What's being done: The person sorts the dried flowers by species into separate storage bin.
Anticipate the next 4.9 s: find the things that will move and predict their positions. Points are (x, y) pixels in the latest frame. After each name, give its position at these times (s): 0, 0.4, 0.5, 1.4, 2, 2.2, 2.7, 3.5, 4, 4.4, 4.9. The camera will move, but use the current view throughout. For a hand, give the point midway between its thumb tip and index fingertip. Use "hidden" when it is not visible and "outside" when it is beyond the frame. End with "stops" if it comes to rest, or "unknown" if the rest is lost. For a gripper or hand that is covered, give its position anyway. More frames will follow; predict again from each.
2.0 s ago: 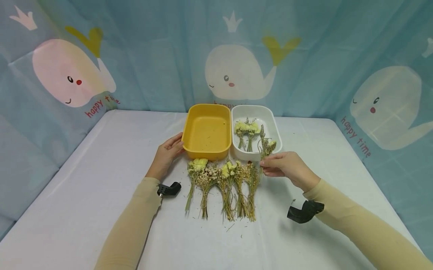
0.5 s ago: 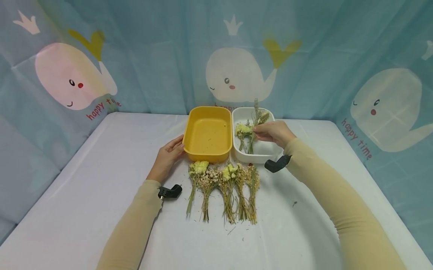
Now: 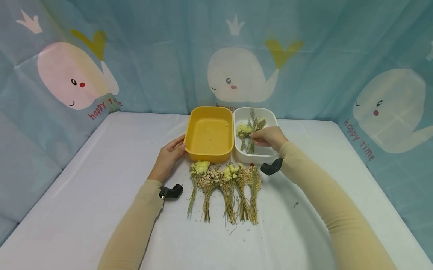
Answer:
right hand: (245, 136) (243, 139) (242, 139) (242, 139) (246, 136) (248, 136) (253, 140) (248, 163) (242, 177) (237, 186) (232, 189)

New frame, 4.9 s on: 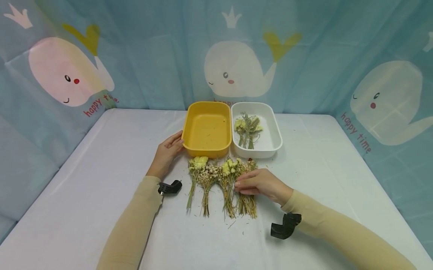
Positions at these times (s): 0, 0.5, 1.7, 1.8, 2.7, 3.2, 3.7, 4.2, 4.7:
yellow dried flower bunch: (229, 178) (230, 178) (239, 165) (241, 162) (247, 136) (248, 128) (248, 124) (247, 125) (245, 128)
right hand: (230, 184) (225, 188) (234, 175) (236, 171) (242, 143) (244, 132) (244, 128) (242, 127) (239, 131)

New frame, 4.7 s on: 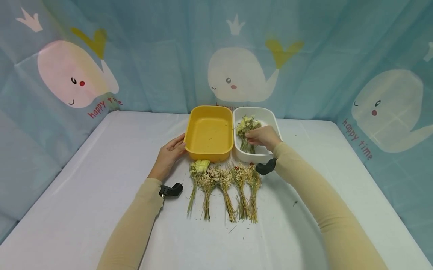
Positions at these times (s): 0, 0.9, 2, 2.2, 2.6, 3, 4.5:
right hand: (240, 135) (240, 137) (252, 147) (253, 152) (254, 163) (256, 171) (249, 194)

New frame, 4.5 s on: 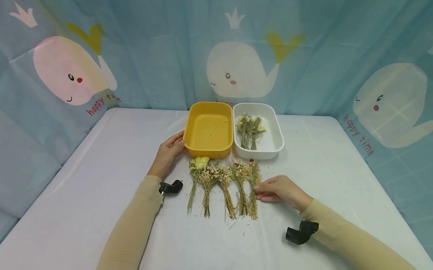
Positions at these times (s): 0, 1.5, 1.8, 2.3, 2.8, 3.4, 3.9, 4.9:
cream and red dried flower bunch: (254, 184) (258, 183) (262, 180) (263, 181) (259, 173) (238, 148) (224, 136) (206, 123)
right hand: (249, 191) (254, 186) (256, 185) (258, 185) (254, 179) (234, 153) (220, 138) (199, 124)

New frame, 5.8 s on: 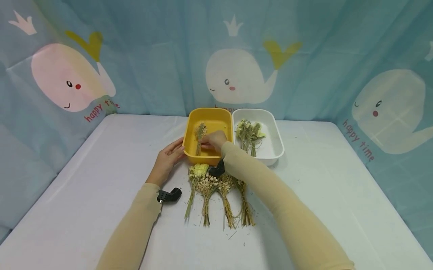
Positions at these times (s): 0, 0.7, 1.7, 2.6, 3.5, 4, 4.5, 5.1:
yellow dried flower bunch: (194, 184) (194, 184) (194, 184) (194, 184) (193, 183) (192, 183) (197, 186) (201, 195)
right hand: (193, 139) (194, 140) (198, 159) (191, 202) (181, 203) (182, 206) (192, 215) (197, 224)

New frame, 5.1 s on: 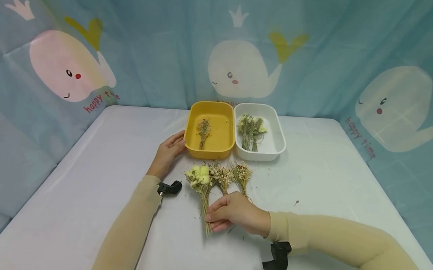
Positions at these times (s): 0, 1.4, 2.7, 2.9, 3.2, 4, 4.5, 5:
yellow dried flower bunch: (202, 189) (247, 138) (257, 123) stops
right hand: (198, 218) (238, 157) (249, 138) (248, 139) (248, 139) (258, 147) (257, 167) (247, 182)

